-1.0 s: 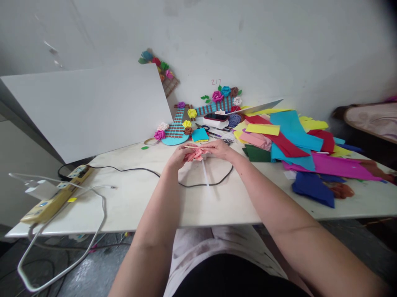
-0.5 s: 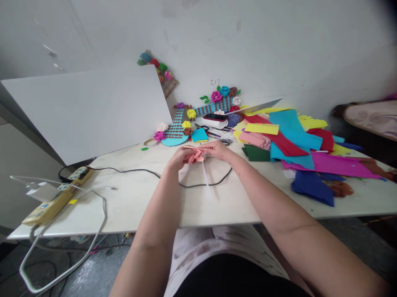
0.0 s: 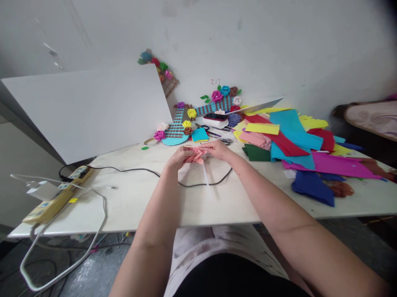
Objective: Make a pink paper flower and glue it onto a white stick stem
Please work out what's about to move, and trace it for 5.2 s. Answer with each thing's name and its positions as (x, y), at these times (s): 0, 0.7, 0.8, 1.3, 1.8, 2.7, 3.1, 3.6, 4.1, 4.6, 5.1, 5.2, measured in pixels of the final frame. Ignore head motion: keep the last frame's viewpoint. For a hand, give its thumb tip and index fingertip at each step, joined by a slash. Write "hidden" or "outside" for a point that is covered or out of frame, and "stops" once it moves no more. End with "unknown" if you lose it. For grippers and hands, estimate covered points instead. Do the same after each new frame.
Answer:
left hand: (197, 155)/(201, 154) (196, 154)/(199, 153) (197, 154)/(200, 153) (196, 153)/(198, 151) (195, 152)/(198, 150) (193, 145)/(196, 148) (193, 141)/(196, 148) (193, 145)/(196, 149) (195, 144)/(196, 150) (196, 144)/(196, 149) (193, 146)/(191, 137) (193, 146)/(191, 137)

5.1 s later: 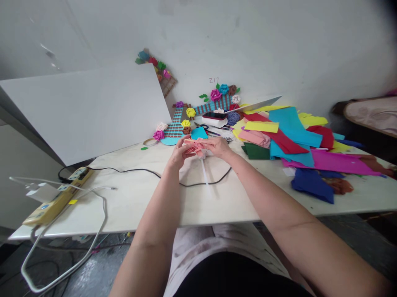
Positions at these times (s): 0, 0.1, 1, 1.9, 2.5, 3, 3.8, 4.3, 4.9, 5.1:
pink paper flower: (194, 148) (194, 147) (194, 145) (192, 143) (187, 140) (184, 139) (190, 143) (195, 147) (189, 143) (190, 143)
thin wooden stick: (201, 144) (201, 143) (201, 141) (201, 140) (200, 140) (199, 140) (207, 133) (221, 140) hidden hidden
left hand: (192, 145)/(190, 137) (192, 145)/(190, 137) (195, 143)/(197, 144) (194, 142)/(196, 144) (189, 139)/(189, 141) (185, 138)/(185, 140) (191, 142)/(192, 143) (196, 145)/(198, 145) (189, 143)/(191, 146) (190, 143)/(191, 146)
right hand: (202, 145)/(197, 141) (202, 144)/(197, 140) (203, 143)/(197, 138) (204, 142)/(199, 137) (204, 142)/(204, 141) (204, 142)/(205, 143) (215, 138)/(213, 139) (228, 146)/(224, 144) stops

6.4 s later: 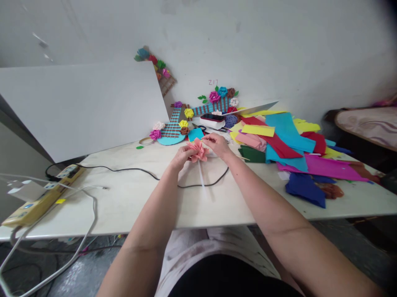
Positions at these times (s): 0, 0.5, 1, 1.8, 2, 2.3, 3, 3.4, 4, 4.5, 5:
left hand: (197, 152)/(199, 155) (198, 152)/(199, 156) (195, 146)/(197, 140) (199, 149)/(197, 150) (202, 151)/(197, 151) (200, 151)/(197, 152) (198, 148)/(195, 149) (197, 148)/(195, 148) (198, 149)/(196, 149) (201, 151)/(199, 150) (203, 152)/(199, 150)
right hand: (203, 141)/(202, 142) (202, 142)/(203, 143) (203, 142)/(202, 143) (203, 144)/(202, 144) (202, 144)/(201, 145) (202, 145)/(201, 146) (205, 147)/(201, 146) (207, 147)/(202, 147) (206, 148)/(203, 148) stops

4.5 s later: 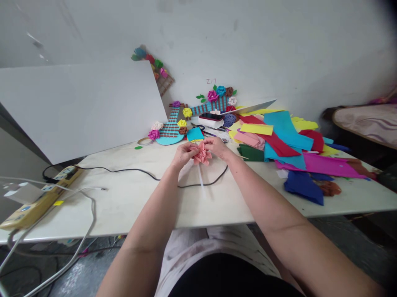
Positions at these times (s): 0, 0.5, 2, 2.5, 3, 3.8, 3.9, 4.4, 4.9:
pink paper flower: (202, 153) (203, 153) (199, 154) (195, 152) (196, 153) (196, 156) (196, 156) (196, 160) (195, 160)
thin wooden stick: hidden hidden hidden hidden hidden (196, 137) (196, 137) (201, 145) (201, 146)
right hand: (205, 148)/(203, 149) (204, 146)/(203, 148) (210, 140)/(209, 144) (225, 151)/(225, 148) (225, 146)/(225, 145) (203, 141)/(203, 146) (202, 142)/(204, 149) (200, 148)/(195, 146) (201, 148)/(195, 147)

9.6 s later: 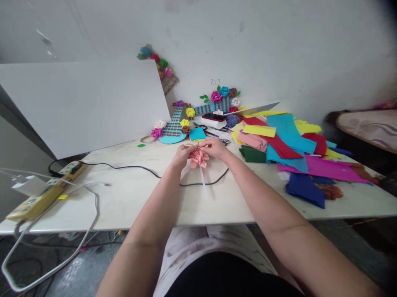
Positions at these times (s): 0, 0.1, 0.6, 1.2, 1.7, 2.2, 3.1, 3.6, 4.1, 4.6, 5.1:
pink paper flower: (198, 158) (198, 158) (199, 157) (189, 149) (187, 147) (184, 145) (191, 151) stops
thin wooden stick: (198, 145) (198, 145) (199, 146) (195, 140) (191, 136) (187, 135) hidden hidden hidden hidden hidden
white hot glue gun: hidden hidden hidden (202, 152) (201, 153) (214, 144) (215, 136) (213, 136) stops
left hand: (199, 146)/(199, 153) (200, 147)/(199, 152) (200, 147)/(199, 151) (185, 136)/(187, 141) (182, 137)/(185, 140) (180, 136)/(182, 139) (188, 139)/(191, 144) stops
right hand: (200, 148)/(198, 148) (201, 147)/(198, 148) (201, 149)/(198, 148) (208, 147)/(208, 151) (209, 158)/(206, 149) (217, 148)/(217, 148) (215, 147)/(217, 148) stops

